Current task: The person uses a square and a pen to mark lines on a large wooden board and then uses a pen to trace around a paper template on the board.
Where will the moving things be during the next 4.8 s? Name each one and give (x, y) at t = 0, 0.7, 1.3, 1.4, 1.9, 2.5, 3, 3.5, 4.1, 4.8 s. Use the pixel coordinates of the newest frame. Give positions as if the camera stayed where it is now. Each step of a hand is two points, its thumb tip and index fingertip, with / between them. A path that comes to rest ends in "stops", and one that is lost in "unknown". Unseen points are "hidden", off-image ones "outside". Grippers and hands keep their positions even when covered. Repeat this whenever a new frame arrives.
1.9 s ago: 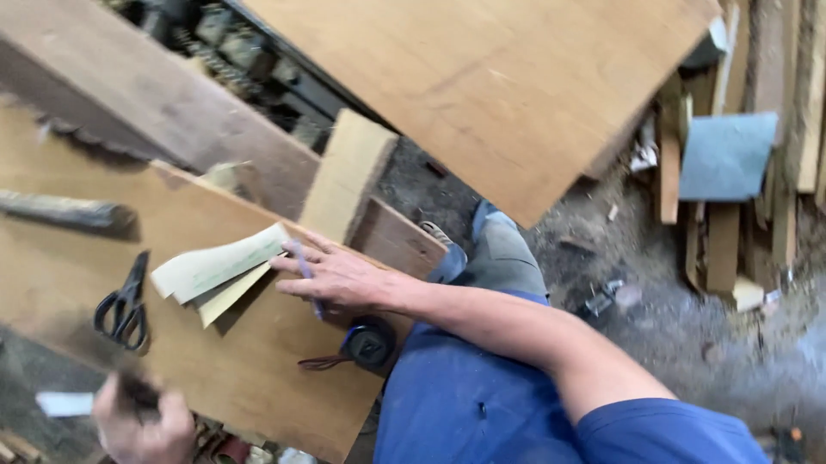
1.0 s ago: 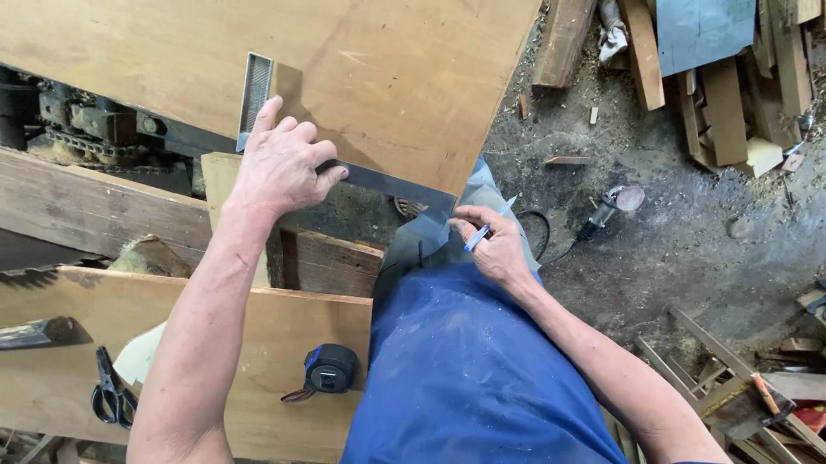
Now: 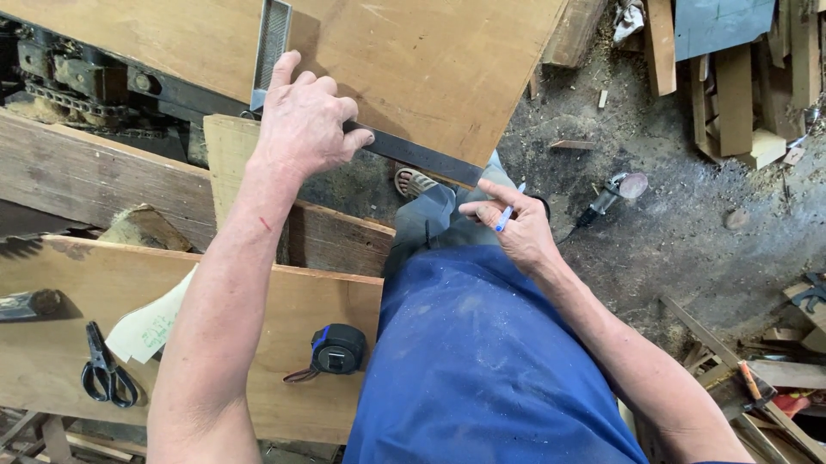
blue ballpoint pen: (508, 211) (493, 191) (483, 210) (482, 209) (479, 212) (477, 213) (491, 196) (468, 138) (520, 183) (479, 217)
right hand: (475, 206)/(477, 183) (473, 185)/(465, 175) (462, 194)/(458, 195) (461, 195)/(458, 195) (460, 194)/(455, 196) (457, 195)/(453, 196) (465, 172)/(452, 173) (452, 128)/(422, 120) (514, 167)/(484, 156) (464, 201)/(455, 199)

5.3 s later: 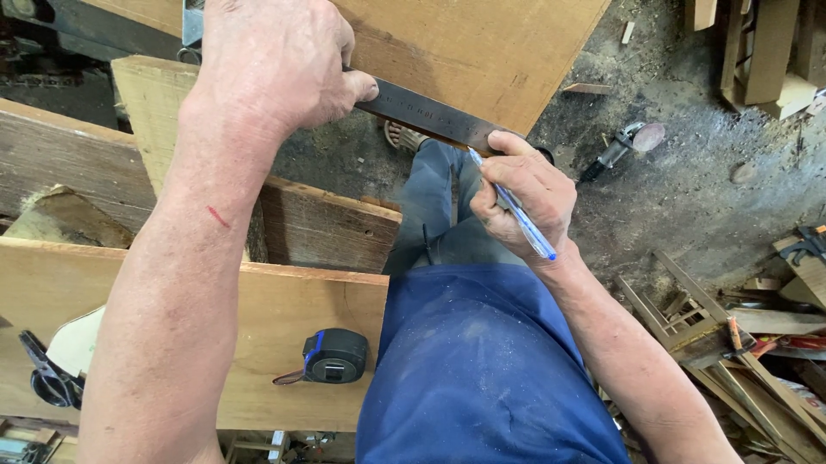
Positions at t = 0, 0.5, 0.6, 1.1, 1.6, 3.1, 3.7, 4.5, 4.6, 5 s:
metal try square: (364, 92) (380, 61) (382, 17) (467, 75) (493, 77) outside (520, 4) (515, 10) (513, 10) (538, 9)
blue ballpoint pen: (511, 204) (621, 176) (599, 155) (499, 104) (542, 111) (562, 114) (505, 163) (549, 92) (554, 100) (524, 252)
left hand: (373, 86)/(327, 83) (379, 54)/(335, 57) (393, 38)/(370, 36) (405, 179)/(440, 141) (415, 127)/(465, 126) (430, 143)/(450, 132) (429, 139)/(447, 130) (429, 138)/(445, 130) (429, 138)/(445, 130) (433, 164)/(445, 156)
right hand: (496, 174)/(485, 173) (606, 148)/(597, 118) (570, 133)/(570, 106) (460, 101)/(479, 90) (477, 129)/(513, 93) (532, 85)/(541, 55) (486, 139)/(480, 130) (498, 92)/(489, 108) (508, 87)/(497, 104) (499, 225)/(486, 211)

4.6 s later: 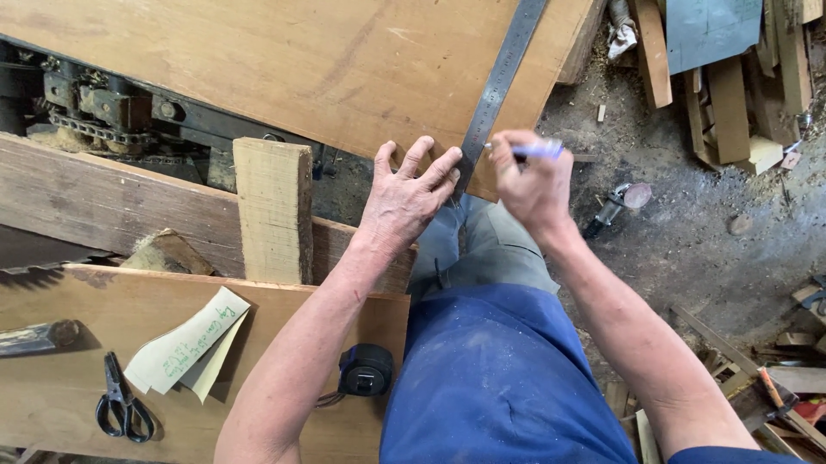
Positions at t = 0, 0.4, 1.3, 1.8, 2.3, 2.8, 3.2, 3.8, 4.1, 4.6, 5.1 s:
metal try square: (492, 98) (502, 95) outside outside outside outside outside outside outside outside outside
blue ballpoint pen: (525, 150) (519, 262) outside outside (695, 24) (637, 132) (692, 85) (615, 60) (615, 62) (658, 19) outside
left hand: (442, 182)/(452, 175) (445, 191)/(453, 186) outside outside unknown
right hand: (493, 144)/(487, 155) (498, 242)/(488, 232) outside outside (665, 8)/outside (609, 121)/(607, 104) (668, 70)/(663, 57) (599, 56)/(590, 18) (593, 58)/(589, 18) outside outside

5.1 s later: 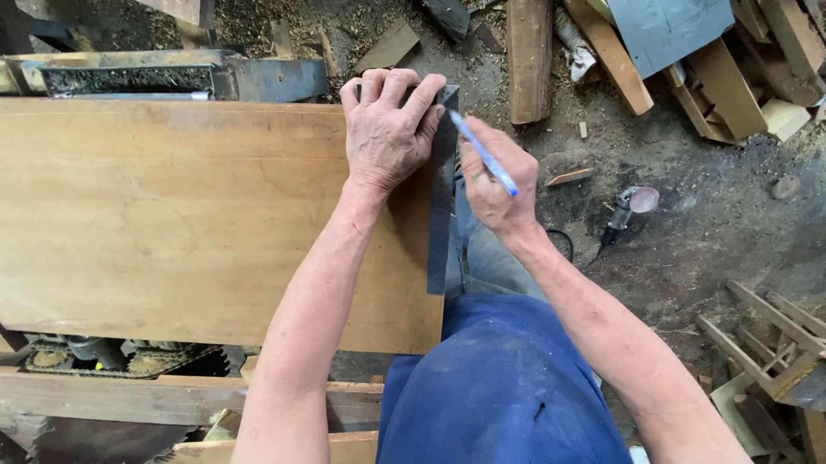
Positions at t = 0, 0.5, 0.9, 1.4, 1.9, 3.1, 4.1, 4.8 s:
metal try square: (441, 183) (441, 182) (442, 182) (439, 183) (306, 139) (324, 126) stops
blue ballpoint pen: (484, 153) (481, 167) (478, 195) (496, 237) (498, 153) (545, 107) (499, 73) (478, 99)
left hand: (441, 101)/(439, 81) (440, 101)/(439, 81) (441, 100)/(441, 80) (427, 97)/(427, 79) (213, 140)/(198, 136) (234, 135)/(218, 132) stops
right hand: (468, 143)/(469, 119) (466, 151)/(462, 130) (468, 168)/(459, 149) (479, 218)/(468, 202) (458, 148)/(468, 141) (528, 80)/(513, 66) (462, 81)/(460, 81) (440, 111)/(435, 107)

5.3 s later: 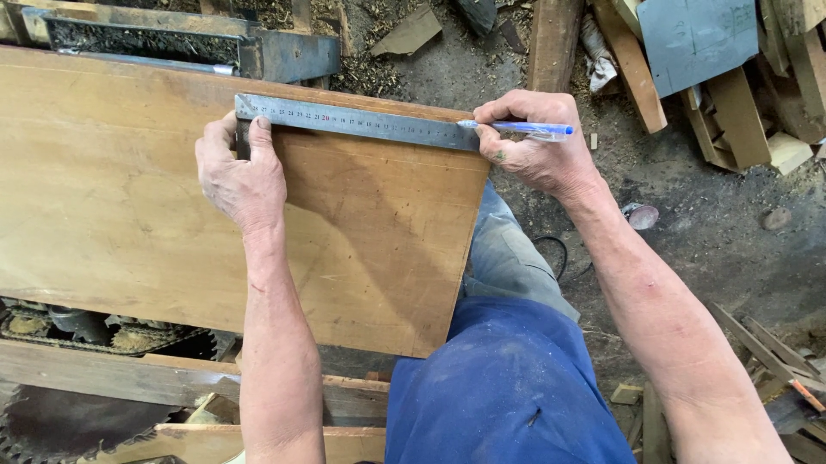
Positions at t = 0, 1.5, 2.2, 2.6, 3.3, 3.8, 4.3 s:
metal try square: (348, 121) (433, 188) (435, 190) (433, 191) (434, 191) (316, 130) (354, 126)
blue ballpoint pen: (516, 126) (496, 218) (489, 173) (480, 170) (469, 180) (545, 217) (519, 175)
left hand: (260, 122)/(245, 122) (443, 103)/(446, 81) (439, 101)/(443, 84) (440, 101)/(442, 82) (440, 100)/(442, 84) (227, 87)/(222, 62) (254, 122)/(238, 112)
right hand: (481, 129)/(478, 122) (478, 206)/(478, 184) (473, 160)/(475, 133) (467, 156)/(468, 130) (463, 172)/(457, 140) (515, 209)/(516, 196) (487, 161)/(500, 142)

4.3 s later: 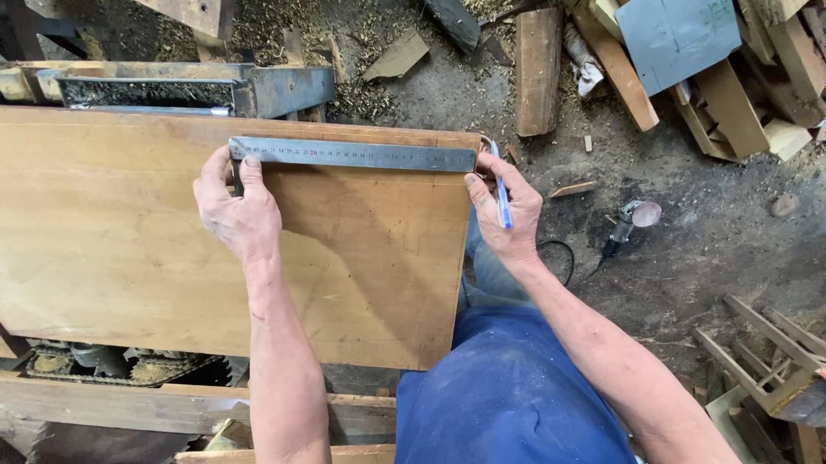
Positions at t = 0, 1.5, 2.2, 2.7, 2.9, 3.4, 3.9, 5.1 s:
metal try square: (342, 153) (303, 165) (299, 305) outside outside outside stops
blue ballpoint pen: (501, 187) (515, 185) (510, 291) (426, 409) (366, 454) outside (453, 403) (473, 411)
cream paper templates: hidden hidden outside outside outside outside outside (406, 439)
left hand: (249, 158)/(233, 150) (224, 202)/(208, 196) (273, 392)/(264, 384) outside outside outside outside outside/(375, 456)
right hand: (469, 176)/(480, 158) (488, 171)/(491, 159) (485, 280)/(483, 277) (421, 408)/(401, 411) (380, 457)/(357, 453) outside (449, 402)/(429, 403) (435, 412)/(440, 415)

